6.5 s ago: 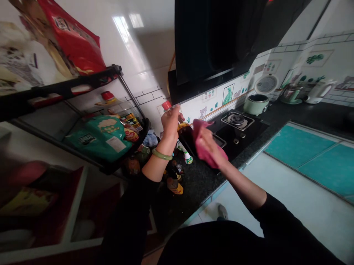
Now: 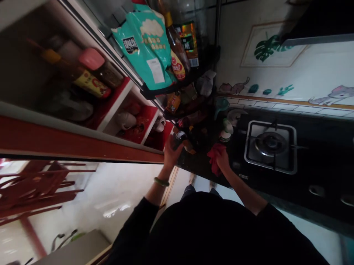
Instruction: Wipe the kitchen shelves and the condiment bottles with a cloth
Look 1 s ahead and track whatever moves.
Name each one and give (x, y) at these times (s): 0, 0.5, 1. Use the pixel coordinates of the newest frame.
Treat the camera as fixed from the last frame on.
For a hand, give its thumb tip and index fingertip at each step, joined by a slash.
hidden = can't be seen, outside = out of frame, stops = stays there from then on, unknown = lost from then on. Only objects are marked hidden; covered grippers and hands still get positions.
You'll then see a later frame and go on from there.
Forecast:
yellow-labeled cooking wine bottle with gold cap: (186, 144) (196, 155) (206, 165)
right hand: (213, 150)/(213, 151) (209, 159)/(210, 158) (212, 163)/(213, 160)

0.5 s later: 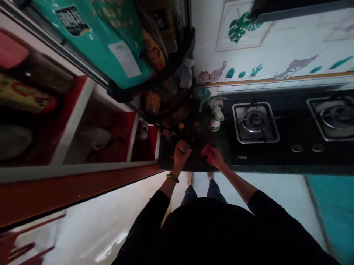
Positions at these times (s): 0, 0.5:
pink cloth: (207, 152) (215, 153)
yellow-labeled cooking wine bottle with gold cap: (196, 153) (208, 160)
right hand: (207, 152)/(207, 151) (217, 155)/(216, 151)

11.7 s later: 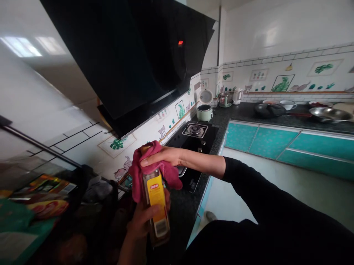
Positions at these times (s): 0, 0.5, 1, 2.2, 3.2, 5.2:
pink cloth: (155, 168) (149, 176) (144, 184) (148, 196) (150, 200) hidden
yellow-labeled cooking wine bottle with gold cap: (155, 197) (156, 192) (145, 191) (155, 210) (147, 207) (149, 202)
left hand: (160, 204)/(162, 195) (161, 190)/(160, 185) (157, 199)/(144, 189) (166, 222)/(157, 199) (161, 217)/(149, 198) (162, 209)/(150, 195)

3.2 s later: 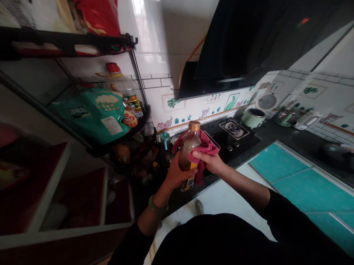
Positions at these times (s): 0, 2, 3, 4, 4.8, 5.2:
pink cloth: (202, 151) hidden (204, 148) (205, 148) (208, 144) (209, 146)
left hand: (199, 169)/(190, 152) (198, 165)/(188, 151) (195, 166)/(185, 151) (192, 174)/(198, 167) (200, 169)/(194, 155) (192, 177)/(200, 166)

